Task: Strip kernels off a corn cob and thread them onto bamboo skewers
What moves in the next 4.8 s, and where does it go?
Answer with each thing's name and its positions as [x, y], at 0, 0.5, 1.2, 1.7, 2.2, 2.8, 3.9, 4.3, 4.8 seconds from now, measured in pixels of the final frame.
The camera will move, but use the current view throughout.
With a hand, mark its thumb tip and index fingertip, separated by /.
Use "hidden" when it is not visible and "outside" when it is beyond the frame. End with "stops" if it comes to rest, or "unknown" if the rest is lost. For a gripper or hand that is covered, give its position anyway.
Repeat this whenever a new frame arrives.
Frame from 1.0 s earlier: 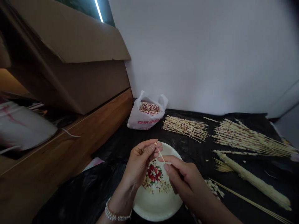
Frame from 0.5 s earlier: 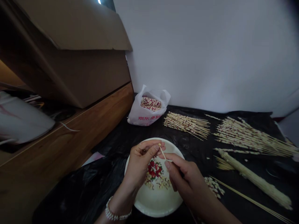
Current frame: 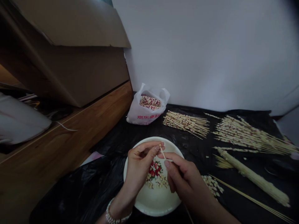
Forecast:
bamboo skewer: [164, 155] [162, 156] [158, 155] [156, 148] [168, 137] [179, 135] [170, 132] [183, 130] [170, 129]
white bowl with red flower pattern: [156, 176] [156, 176] [156, 176] [156, 176] [156, 175] [160, 156] stops
left hand: [160, 147]/[161, 145] [158, 145]/[161, 146] [152, 141]/[153, 142] [151, 139]/[152, 141] [146, 141]/[147, 134] [149, 136]/[150, 129] [178, 173]/[166, 181] [156, 128]/[156, 137] [156, 137]/[159, 136]
right hand: [164, 162]/[155, 159] [162, 167]/[154, 163] [161, 166]/[166, 192] [164, 164]/[169, 185] [178, 149]/[178, 158] [185, 143]/[179, 139] [180, 145]/[178, 139] [186, 138]/[181, 139] [177, 147]/[173, 156]

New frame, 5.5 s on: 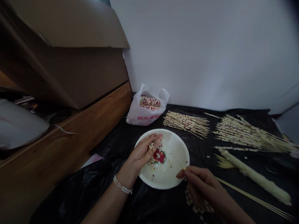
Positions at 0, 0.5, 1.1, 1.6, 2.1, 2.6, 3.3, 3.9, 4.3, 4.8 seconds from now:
handful of corn kernels: [151, 146] [154, 148] [156, 149] [156, 148] [155, 148] [156, 149] [152, 147] [155, 148] [157, 148] [152, 145]
left hand: [156, 137]/[156, 135] [159, 139]/[159, 134] [160, 140]/[161, 135] [159, 140]/[159, 134] [159, 139]/[158, 133] [161, 140]/[159, 135] [156, 137]/[155, 133] [176, 154]/[176, 153] [161, 145]/[161, 134] [153, 138]/[158, 133]

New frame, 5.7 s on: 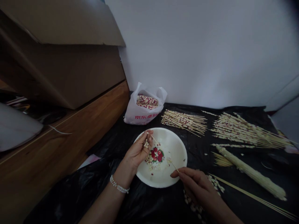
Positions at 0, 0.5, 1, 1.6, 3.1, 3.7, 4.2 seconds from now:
left hand: [148, 133]/[150, 129] [150, 134]/[151, 130] [152, 136]/[152, 131] [152, 137]/[152, 132] [150, 139]/[156, 135] [151, 138]/[154, 134] [150, 137]/[151, 131]
right hand: [178, 172]/[170, 179] [177, 172]/[170, 177] [177, 171]/[169, 177] [177, 171]/[169, 177] [180, 168]/[172, 172] stops

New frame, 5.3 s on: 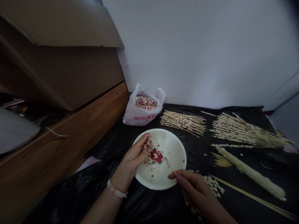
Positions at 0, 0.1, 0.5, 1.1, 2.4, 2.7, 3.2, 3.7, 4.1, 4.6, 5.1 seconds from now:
bamboo skewer: [165, 159] [165, 159] [165, 159] [165, 159] [170, 159] [170, 155] [170, 156] [168, 158] stops
handful of corn kernels: [145, 147] [144, 147] [145, 147] [145, 148] hidden [151, 149] [148, 148] [146, 147] stops
left hand: [147, 136]/[147, 134] [147, 135]/[147, 134] [148, 135]/[147, 135] [150, 136]/[149, 136] [167, 151]/[168, 152] [156, 149]/[158, 137] [147, 136]/[151, 136] [149, 138]/[150, 134] stops
right hand: [174, 174]/[168, 180] [175, 174]/[168, 180] [174, 175]/[167, 181] [175, 175]/[167, 182] [178, 172]/[169, 175] [179, 171]/[170, 173] [178, 171]/[169, 173] [177, 174]/[168, 178] [175, 176]/[167, 182] [176, 175]/[167, 180] [175, 175]/[167, 179]

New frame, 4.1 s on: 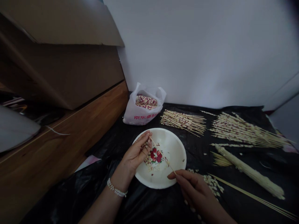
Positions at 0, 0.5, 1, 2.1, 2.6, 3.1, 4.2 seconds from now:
handful of corn kernels: [144, 147] [145, 145] [146, 146] hidden [154, 147] [149, 149] [145, 145]
left hand: [149, 137]/[148, 132] [149, 136]/[148, 132] [150, 137]/[149, 133] [165, 150]/[165, 148] [155, 150]/[155, 134] [152, 140]/[152, 135] [147, 139]/[147, 132]
right hand: [174, 175]/[167, 181] [176, 173]/[167, 179] [175, 174]/[166, 178] [177, 173]/[169, 175] [177, 171]/[169, 173] [177, 172]/[169, 174] [175, 174]/[167, 177]

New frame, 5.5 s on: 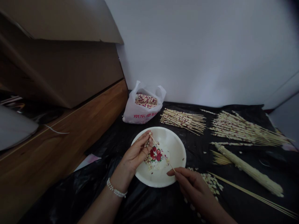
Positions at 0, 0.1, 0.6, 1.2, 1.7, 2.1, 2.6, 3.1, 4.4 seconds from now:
left hand: [149, 137]/[148, 130] [148, 137]/[148, 130] [148, 137]/[148, 131] [149, 136]/[149, 131] [147, 135]/[147, 132] [147, 135]/[148, 132] [148, 135]/[148, 132] [150, 135]/[150, 133] [153, 143]/[155, 135]

